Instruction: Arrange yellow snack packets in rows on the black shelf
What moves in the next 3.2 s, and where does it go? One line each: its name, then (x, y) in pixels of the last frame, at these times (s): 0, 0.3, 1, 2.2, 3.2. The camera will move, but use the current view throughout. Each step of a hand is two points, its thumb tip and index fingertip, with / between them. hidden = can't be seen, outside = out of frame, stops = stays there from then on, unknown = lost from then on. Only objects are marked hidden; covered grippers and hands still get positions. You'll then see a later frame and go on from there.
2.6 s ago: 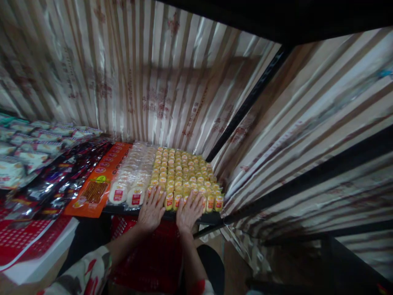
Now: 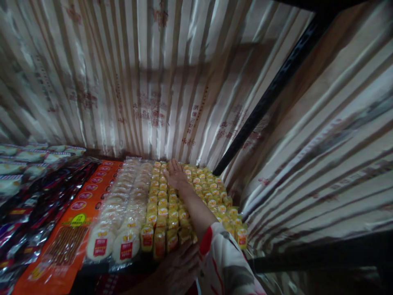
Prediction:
right hand: (166, 170)/(172, 162) (164, 171)/(169, 166) (180, 175)/(186, 169) (176, 172)/(181, 166) (191, 181)/(197, 174)

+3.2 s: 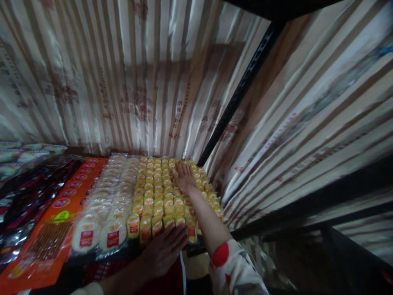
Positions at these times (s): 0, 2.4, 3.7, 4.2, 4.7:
left hand: (180, 252)/(189, 238) (178, 254)/(188, 240) (179, 257)/(191, 241) (179, 257)/(189, 242) (179, 269)/(195, 259)
right hand: (175, 171)/(181, 164) (228, 192)/(223, 191) unknown

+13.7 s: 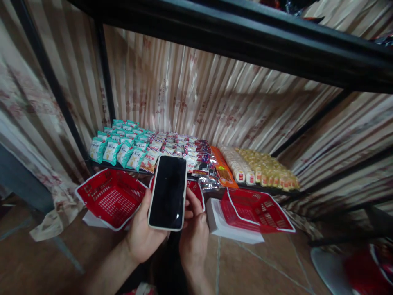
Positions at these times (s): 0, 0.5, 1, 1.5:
smartphone in a white case: (168, 193) (173, 195) (174, 194) (180, 200)
left hand: (154, 189)/(177, 192) (159, 192)/(180, 193) (162, 189)/(184, 195) (167, 192)/(186, 196)

